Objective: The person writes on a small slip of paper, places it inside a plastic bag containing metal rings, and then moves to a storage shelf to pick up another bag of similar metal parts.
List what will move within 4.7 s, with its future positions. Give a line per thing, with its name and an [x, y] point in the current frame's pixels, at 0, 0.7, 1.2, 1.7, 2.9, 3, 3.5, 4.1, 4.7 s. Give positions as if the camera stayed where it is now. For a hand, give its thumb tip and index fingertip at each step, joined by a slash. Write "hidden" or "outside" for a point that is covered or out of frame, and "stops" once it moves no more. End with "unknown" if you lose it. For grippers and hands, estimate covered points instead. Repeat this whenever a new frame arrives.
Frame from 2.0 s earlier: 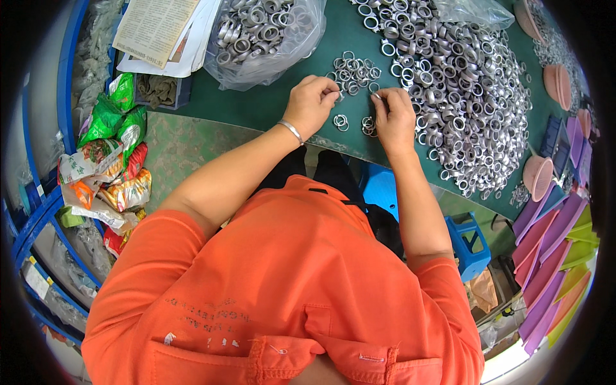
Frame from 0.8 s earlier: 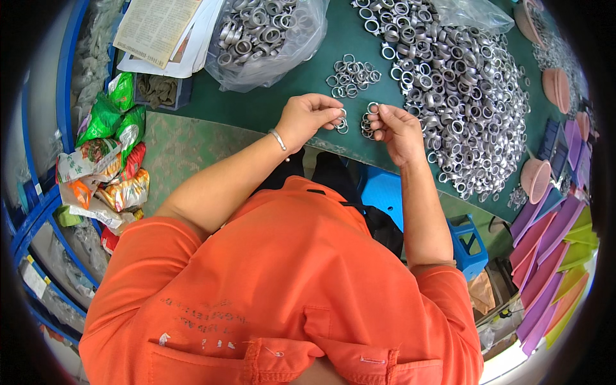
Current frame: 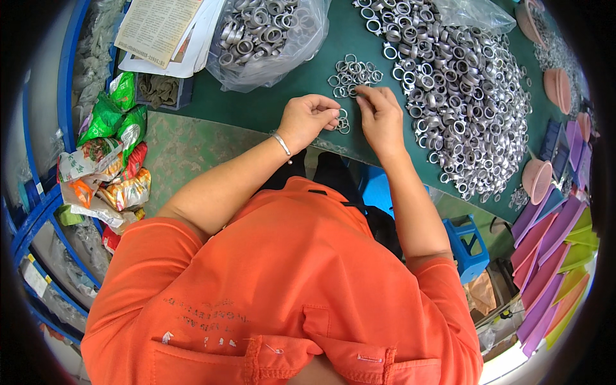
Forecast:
left hand: [336, 113]/[338, 110] [340, 102]/[340, 97] [325, 112]/[323, 107] [334, 104]/[333, 97] [333, 96]/[329, 93] [335, 109]/[334, 104] [345, 87]/[344, 73] [345, 88]/[348, 92] [345, 88]/[343, 79]
right hand: [360, 101]/[359, 90] [379, 107]/[379, 102] [353, 104]/[352, 98] [368, 116]/[367, 112] [371, 117]/[380, 116] [369, 122]/[378, 118] [370, 96]/[374, 95] [375, 116]/[373, 112] [380, 80]/[384, 79]

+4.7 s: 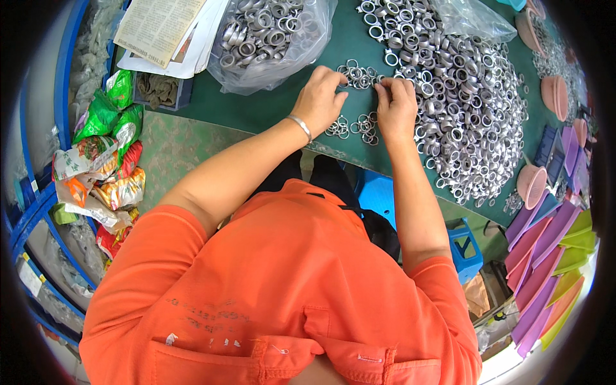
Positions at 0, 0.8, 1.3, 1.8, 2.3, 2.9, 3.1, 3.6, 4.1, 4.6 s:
left hand: [344, 93]/[343, 84] [332, 82]/[333, 83] [321, 89]/[323, 87] [339, 112]/[338, 105] [337, 85]/[336, 81] [338, 98]/[338, 83] [336, 96]/[337, 81] [334, 109]/[334, 102] [335, 98]/[331, 93] [329, 93]/[328, 84]
right hand: [379, 86]/[384, 84] [383, 95]/[384, 93] [380, 97]/[385, 97] [374, 90]/[377, 83] [390, 101]/[378, 101] [364, 87]/[370, 77] [374, 94]/[376, 90] [370, 102]/[370, 96] stops

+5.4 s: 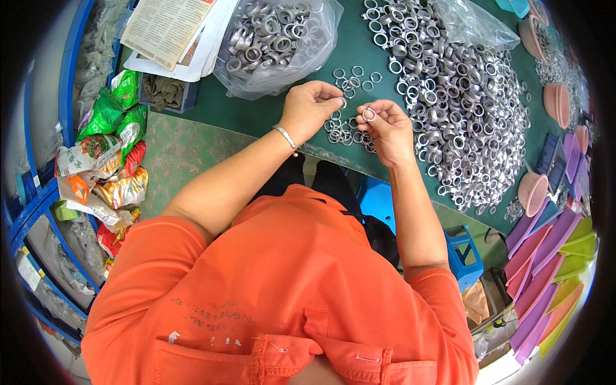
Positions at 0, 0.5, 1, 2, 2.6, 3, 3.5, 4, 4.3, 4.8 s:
left hand: [339, 101]/[338, 95] [331, 115]/[333, 112] [350, 87]/[351, 76] [346, 120]/[346, 116] [339, 109]/[341, 100] [342, 95]/[339, 90] [329, 101]/[331, 100] [334, 102]/[339, 90] [343, 95]/[341, 90] [330, 110]/[330, 97]
right hand: [366, 111]/[368, 106] [369, 124]/[365, 120] [375, 93]/[376, 86] [380, 113]/[376, 110] [376, 108]/[372, 102] [368, 93]/[370, 89] [358, 96]/[359, 91] [360, 107]/[361, 106] [362, 80]/[363, 73] [351, 79]/[353, 76]

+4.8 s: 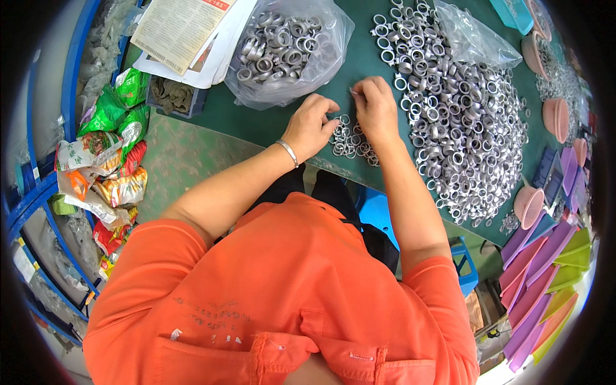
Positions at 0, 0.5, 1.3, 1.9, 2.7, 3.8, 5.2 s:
small clear plastic bag: [475, 39] [475, 39] [425, 50] [354, 163] [308, 211] [341, 200] [353, 196]
left hand: [335, 123]/[336, 110] [337, 115]/[344, 99] [371, 115]/[366, 94] [333, 172]/[329, 170] [282, 227]/[300, 211] [319, 198]/[322, 195] [329, 207]/[332, 204]
right hand: [357, 93]/[359, 90] [378, 115]/[374, 104] [462, 71]/[451, 64] [370, 163]/[379, 141] [316, 225]/[319, 222] [402, 156]/[404, 151] [357, 181]/[365, 174]

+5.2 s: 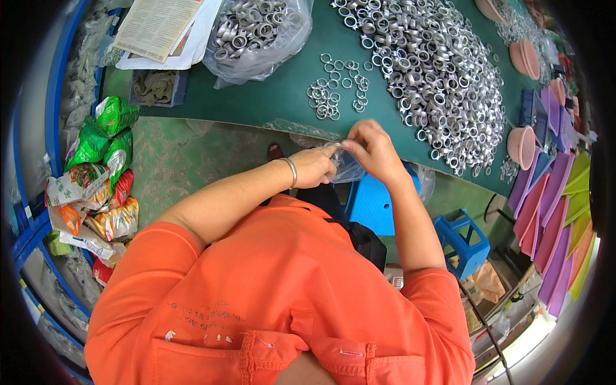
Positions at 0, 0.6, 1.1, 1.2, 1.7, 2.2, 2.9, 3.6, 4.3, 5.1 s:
handful of thin metal rings: [360, 91] [362, 93] [364, 94] [360, 85] [359, 81] [350, 86] hidden hidden [343, 112] [375, 110]
right hand: [347, 145]/[354, 137] [355, 115]/[365, 101] [357, 99]/[366, 86] [356, 90]/[365, 75] [363, 87]/[367, 74] [352, 91]/[349, 76] [338, 88]/[327, 73] [351, 110]/[346, 96] [342, 115]/[342, 102] [330, 120]/[330, 110]

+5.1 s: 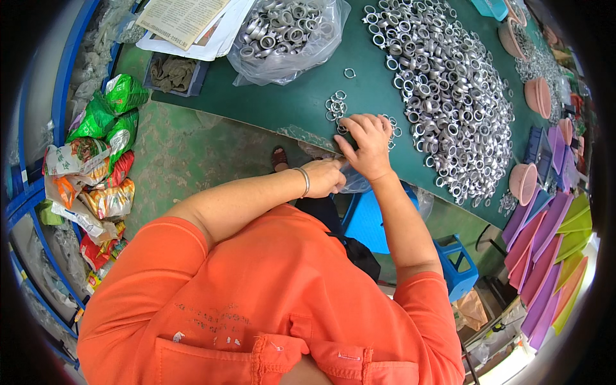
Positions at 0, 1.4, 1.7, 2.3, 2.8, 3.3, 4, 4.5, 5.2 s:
small clear plastic bag: [354, 179] [351, 176] [355, 175] [353, 175] [349, 172] [331, 181] [385, 55] [385, 52] [367, 89]
handful of thin metal rings: [392, 132] [392, 132] [392, 132] [392, 132] [392, 132] [359, 119] [446, 73] [412, 50] hidden
small bunch of thin metal rings: [338, 111] [336, 101] [342, 90] [344, 86] hidden hidden [384, 119] [384, 119] hidden
left hand: [333, 192]/[336, 188] [332, 190]/[333, 187] [332, 188]/[336, 187] [332, 190]/[334, 186] [328, 188]/[328, 185] [303, 198]/[304, 192] [367, 89]/[371, 87] [380, 77]/[383, 76] [335, 97]/[332, 78]
right hand: [345, 135]/[346, 125] [339, 113]/[342, 105] [348, 97]/[350, 93] [344, 94]/[354, 81] [356, 104]/[353, 89] [351, 117]/[352, 103] [469, 61]/[456, 56] [440, 36]/[422, 33] [353, 112]/[356, 107]

